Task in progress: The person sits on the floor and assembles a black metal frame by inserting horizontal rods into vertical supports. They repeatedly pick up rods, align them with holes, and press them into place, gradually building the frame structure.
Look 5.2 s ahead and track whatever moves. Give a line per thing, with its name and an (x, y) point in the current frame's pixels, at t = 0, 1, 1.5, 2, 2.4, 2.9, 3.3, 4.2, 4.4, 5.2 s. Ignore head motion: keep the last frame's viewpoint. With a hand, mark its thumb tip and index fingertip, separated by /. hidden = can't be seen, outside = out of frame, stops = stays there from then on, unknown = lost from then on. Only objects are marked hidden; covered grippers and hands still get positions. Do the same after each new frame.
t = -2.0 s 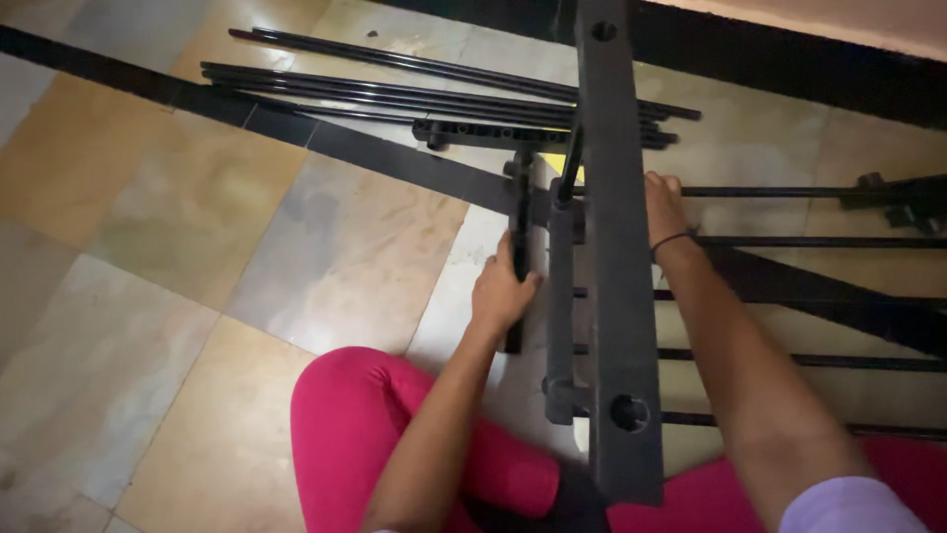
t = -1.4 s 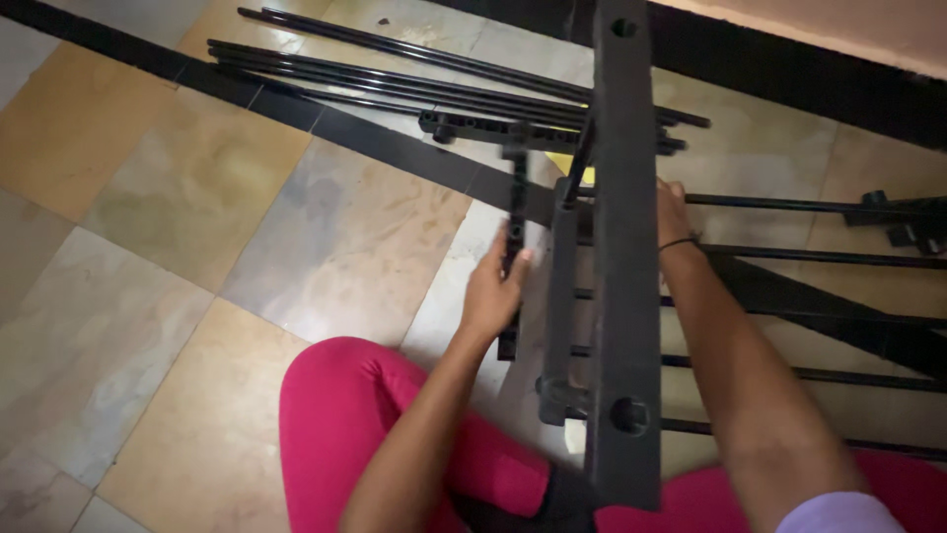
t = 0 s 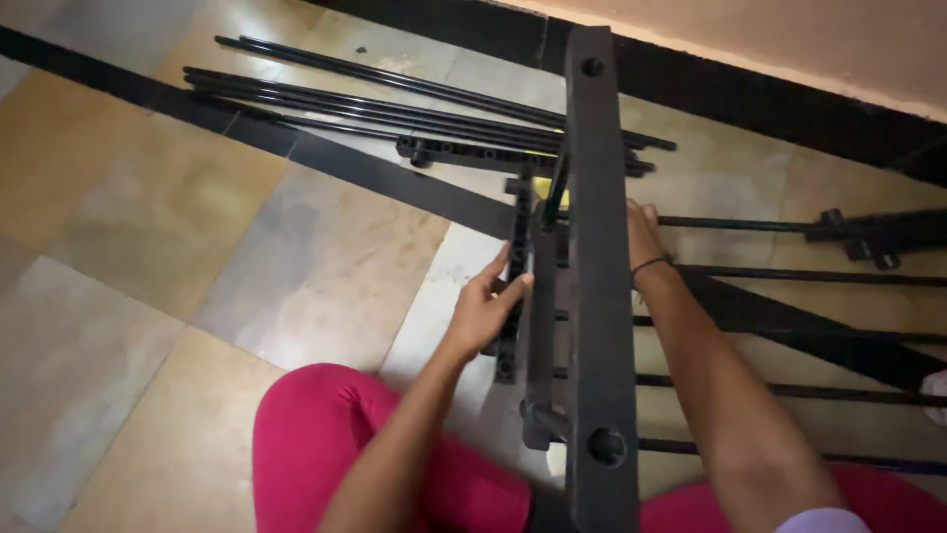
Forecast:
black rack frame with rods: (688, 324) (691, 320) (739, 317) (767, 319) (787, 330) (783, 329) (770, 319) (704, 303) (690, 294) (650, 288)
black plastic side bar with holes: (516, 275) (490, 269) (480, 295) stops
left hand: (521, 279)/(498, 243) (509, 296)/(486, 248) (535, 297)/(529, 272) (551, 316)/(546, 303) (554, 343)/(558, 336) (562, 339)/(570, 343) (552, 332)/(552, 335) (486, 298)/(477, 289) (478, 291)/(468, 289) (444, 282)/(440, 286)
right hand: (591, 226)/(588, 223) (620, 223)/(626, 200) (816, 301)/(843, 280) (792, 305)/(824, 293) (776, 317)/(810, 303) (751, 337)/(765, 307) (742, 323)/(731, 311) (801, 329)/(859, 300) (838, 316)/(909, 300) (851, 332)/(889, 327)

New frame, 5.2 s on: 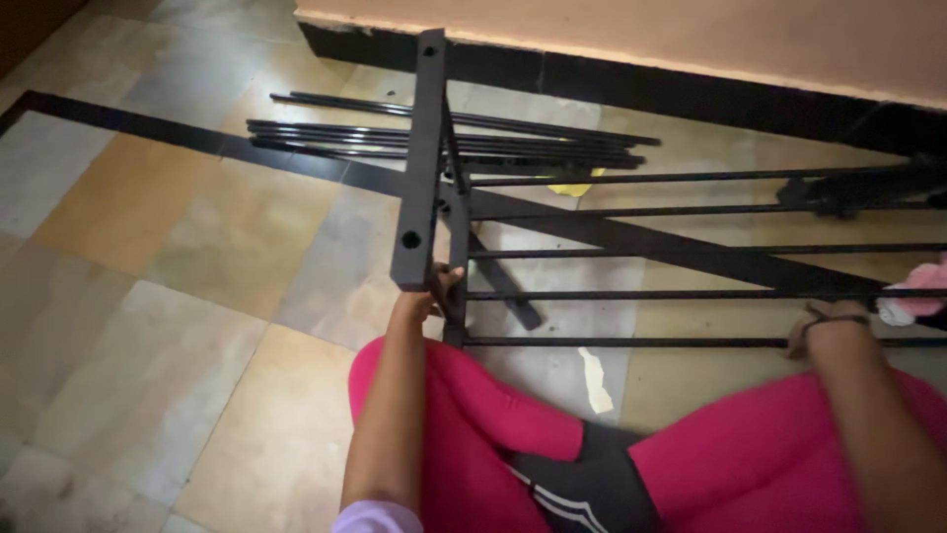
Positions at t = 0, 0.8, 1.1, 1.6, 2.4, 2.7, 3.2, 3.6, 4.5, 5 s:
black rack frame with rods: (629, 252) (602, 254) (594, 255) (579, 251) (582, 250) (574, 247) (575, 249) (568, 238) (576, 251) (582, 255)
left hand: (460, 268)/(457, 275) (464, 243)/(453, 249) (461, 250)/(464, 266) (461, 246)/(470, 265) (469, 236)/(468, 245) (470, 235)/(469, 243) (467, 237)/(467, 245) (443, 199)/(442, 208) (469, 202)/(471, 208) (460, 196)/(459, 205)
right hand: (799, 264)/(831, 256) (567, 300)/(567, 295) (562, 298)/(565, 297) (563, 294)/(569, 299) (523, 268)/(524, 252) (502, 256)/(513, 257) (503, 256)/(514, 261) (504, 206)/(506, 197) (504, 218)/(521, 226) (508, 200)/(511, 179)

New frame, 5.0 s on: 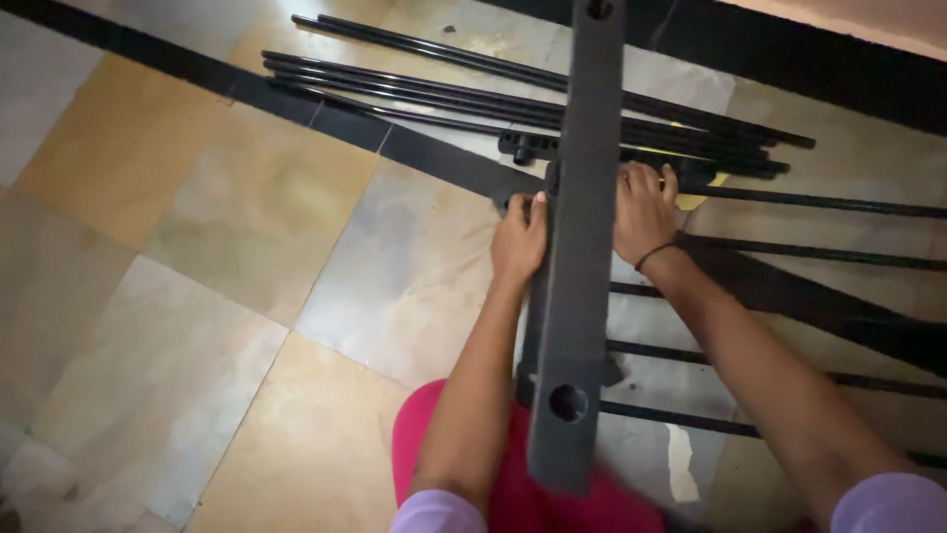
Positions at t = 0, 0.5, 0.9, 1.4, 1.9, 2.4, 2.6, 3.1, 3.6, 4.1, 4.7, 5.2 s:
left hand: (541, 197)/(535, 204) (538, 196)/(534, 193) (538, 196)/(535, 194) (541, 195)/(539, 197) (544, 189)/(545, 186) (540, 195)/(549, 189) (540, 193)/(551, 192) (542, 188)/(548, 188) (541, 183)/(550, 181) stops
right hand: (604, 205)/(612, 175) (604, 206)/(610, 188) (611, 201)/(616, 188) (614, 202)/(615, 188) (607, 205)/(608, 192) (601, 202)/(605, 193) (597, 201)/(599, 188) (595, 206)/(609, 198) (600, 197)/(601, 194) (614, 207)/(617, 200) (610, 197)/(614, 200) (615, 194)/(612, 176)

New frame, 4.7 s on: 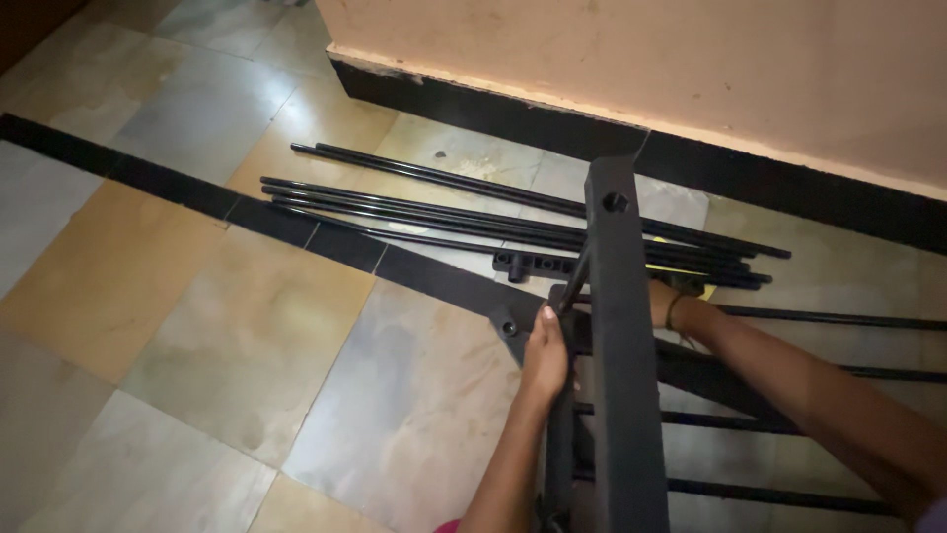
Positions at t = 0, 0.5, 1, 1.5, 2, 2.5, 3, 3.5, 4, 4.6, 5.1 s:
black rack frame with rods: (718, 422) (725, 428) (717, 418) (715, 421) (754, 432) (845, 434) (925, 474) (929, 464) (862, 475) (860, 498) (787, 501)
left hand: (547, 308)/(552, 300) (550, 311)/(548, 296) (551, 306)/(546, 284) (549, 311)/(544, 289) (552, 342)/(541, 320) (523, 375)/(528, 363) outside outside outside outside (433, 429)/(435, 418)
right hand: (606, 308)/(609, 309) (614, 311)/(609, 291) (611, 318)/(617, 310) (610, 312)/(617, 308) (671, 408)/(661, 358) outside/(801, 511) outside outside outside outside outside

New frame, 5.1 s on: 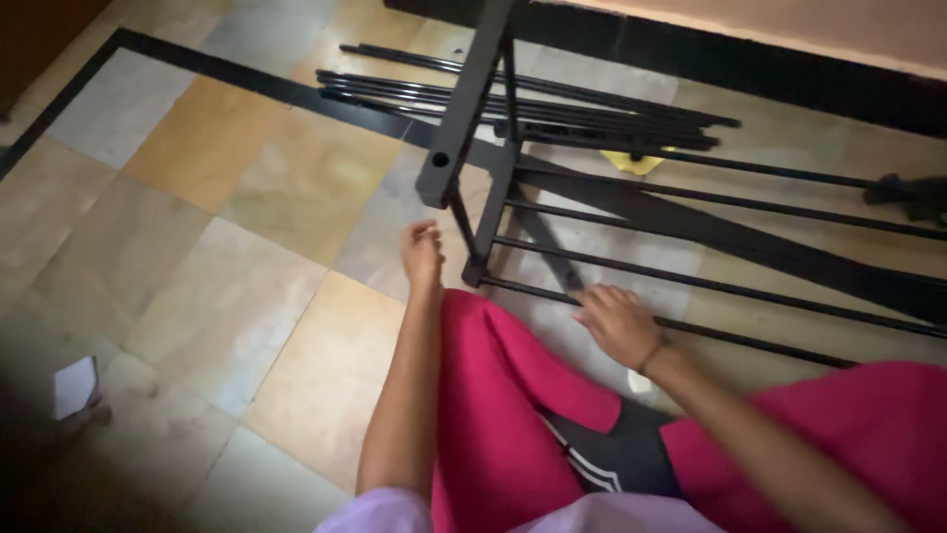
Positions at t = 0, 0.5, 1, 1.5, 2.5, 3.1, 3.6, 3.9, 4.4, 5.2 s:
black rack frame with rods: (651, 232) (610, 218) (584, 198) (591, 197) (587, 196) (605, 198) (592, 186) (586, 185) (615, 191) (666, 240)
left hand: (433, 228)/(436, 224) (482, 239)/(497, 253) (476, 236)/(497, 251) (475, 216)/(488, 216) (492, 213)/(497, 215) (499, 212)/(501, 203) (503, 221)/(507, 213) (501, 221)/(504, 212) (471, 203)/(474, 201) (426, 224)/(434, 246)
right hand: (577, 317)/(575, 296) (516, 301)/(525, 298) (514, 300)/(519, 296) (525, 258)/(526, 243) (514, 245)/(525, 245) (520, 210)/(533, 212) (518, 205)/(532, 209) (518, 204)/(532, 211) (541, 241)/(542, 214) (556, 271)/(558, 236)

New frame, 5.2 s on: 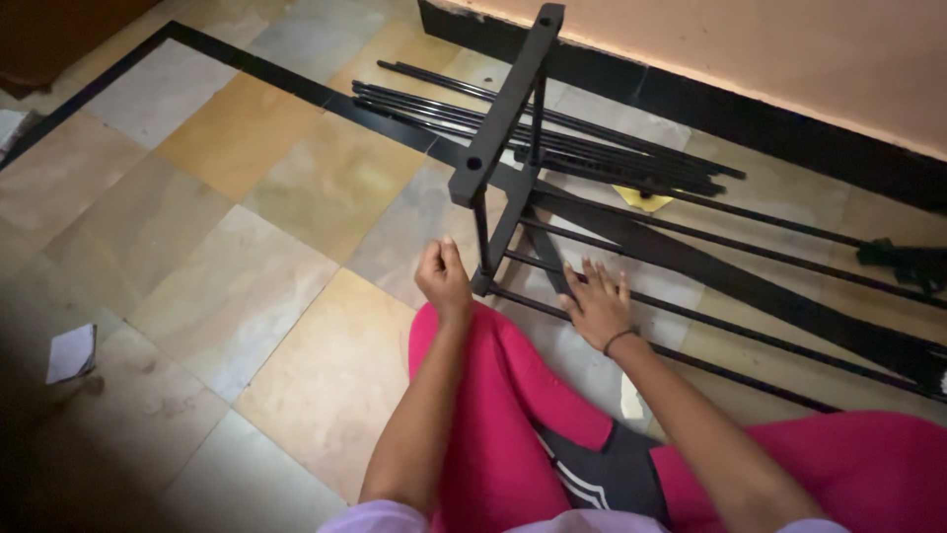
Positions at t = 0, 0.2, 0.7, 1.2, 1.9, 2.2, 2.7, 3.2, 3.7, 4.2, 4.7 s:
black rack frame with rods: (658, 262) (658, 262) (658, 262) (658, 262) (658, 262) (658, 262) (658, 262) (658, 262) (658, 262) (658, 262) (706, 266)
left hand: (449, 239)/(453, 261) (522, 281)/(512, 291) (573, 340)/(586, 278) (587, 338)/(606, 281) (589, 336)/(608, 280) (591, 332)/(609, 278) (589, 335)/(607, 277) (589, 343)/(604, 285) (598, 329)/(612, 279) (608, 348)/(616, 279) (479, 283)/(481, 271)
right hand: (562, 300)/(568, 267) (598, 311)/(610, 274) (664, 332)/(689, 301) (668, 334)/(690, 305) (855, 432)/(896, 258) outside (901, 432)/outside (801, 360)/outside (612, 324)/(639, 288) (621, 306)/(627, 295) (569, 320)/(575, 312)

